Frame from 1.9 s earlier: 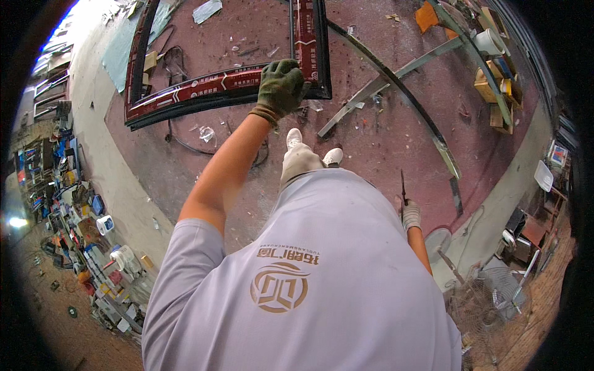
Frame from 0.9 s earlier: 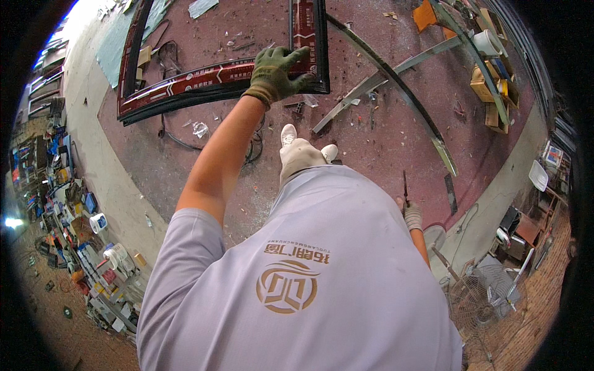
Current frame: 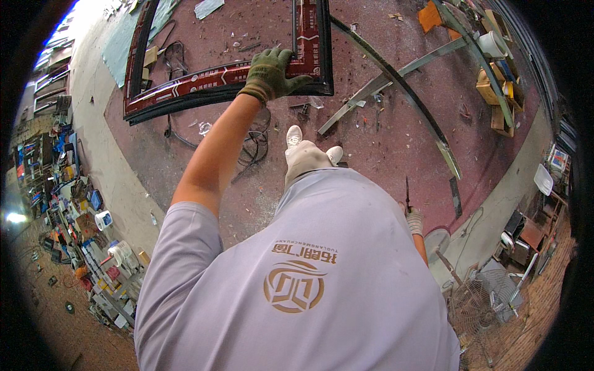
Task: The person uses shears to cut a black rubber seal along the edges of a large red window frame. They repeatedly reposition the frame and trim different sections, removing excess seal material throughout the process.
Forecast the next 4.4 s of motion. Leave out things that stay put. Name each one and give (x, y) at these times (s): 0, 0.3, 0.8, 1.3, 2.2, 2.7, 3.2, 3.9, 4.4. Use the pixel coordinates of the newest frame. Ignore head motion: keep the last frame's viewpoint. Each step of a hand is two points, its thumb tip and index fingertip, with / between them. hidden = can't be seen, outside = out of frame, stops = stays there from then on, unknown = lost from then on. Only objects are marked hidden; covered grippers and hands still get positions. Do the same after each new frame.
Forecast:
red window frame with black seal: (226, 26) (226, 22) (223, 22) (223, 16) (214, 21) (212, 23) (208, 25) (210, 23) (214, 17)
shears: (407, 199) (409, 200) (407, 198) (403, 206) (369, 219) (365, 212) (368, 213) (368, 217) (362, 219)
left hand: (305, 79)/(290, 50) (296, 80)/(284, 53) (294, 81)/(284, 55) (287, 81)/(280, 58) (278, 81)/(269, 59) (265, 80)/(256, 62) (255, 81)/(248, 62) (245, 82)/(235, 64) (234, 83)/(227, 63)
right hand: (399, 205)/(407, 213) (401, 205)/(407, 213) (399, 202)/(405, 210) (392, 208)/(397, 219) (359, 227)/(364, 233) (351, 222)/(359, 230) (355, 229)/(360, 236) (354, 229)/(359, 238) (349, 229)/(354, 237)

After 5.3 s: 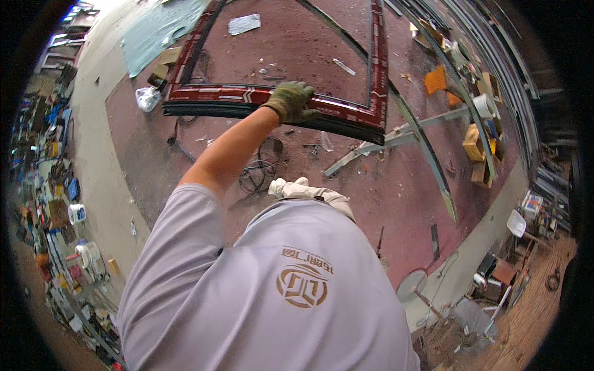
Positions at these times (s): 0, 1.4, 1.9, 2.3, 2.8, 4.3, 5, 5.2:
red window frame with black seal: (286, 46) (290, 53) (290, 52) (289, 52) (287, 53) (276, 44) (297, 52) (303, 52)
shears: (381, 241) (375, 249) (373, 249) (373, 248) (375, 249) (382, 229) (359, 262) (356, 265)
left hand: (316, 113)/(309, 94) (277, 107)/(279, 83) (269, 108)/(268, 83) (261, 108)/(257, 84) (253, 107)/(247, 86) (335, 119)/(328, 100) (333, 118)/(334, 94) (334, 118)/(335, 95)
right hand: (370, 250)/(374, 258) (364, 259)/(366, 267) (365, 259)/(367, 267) (366, 258)/(369, 267) (368, 258)/(372, 268) (377, 243)/(382, 247) (352, 261)/(357, 268) (349, 263)/(354, 270)

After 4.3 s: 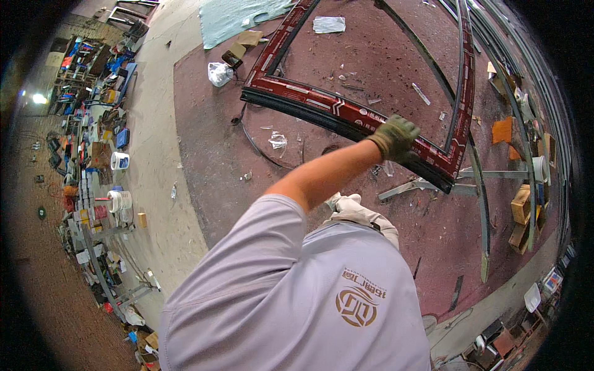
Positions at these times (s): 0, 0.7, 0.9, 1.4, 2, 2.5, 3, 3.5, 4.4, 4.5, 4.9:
red window frame with black seal: (371, 60) (404, 81) (410, 83) (420, 87) (424, 85) (449, 86) (449, 85) (459, 91) (458, 97) (465, 110) (463, 120)
shears: (417, 269) (385, 293) (380, 295) (387, 284) (375, 289) (370, 286) (361, 292) (366, 304) (374, 316) (373, 316) (364, 318)
left hand: (411, 154)/(410, 133) (410, 153)/(417, 129) (411, 153)/(418, 130) (425, 161)/(428, 141) (440, 170)/(435, 144) (445, 181)/(450, 176) (449, 172)/(450, 173) (446, 177)/(453, 169) (435, 179)/(442, 173) (436, 191)/(447, 184) (416, 244)/(443, 234)
right hand: (407, 281)/(410, 285) (380, 291)/(381, 298) (376, 292)/(377, 299) (382, 282)/(379, 290) (370, 285)/(365, 294) (367, 281)/(362, 290) (360, 288)/(351, 296) (365, 300)/(352, 303) (372, 312)/(366, 316) (372, 312)/(365, 315) (364, 316)/(355, 320)

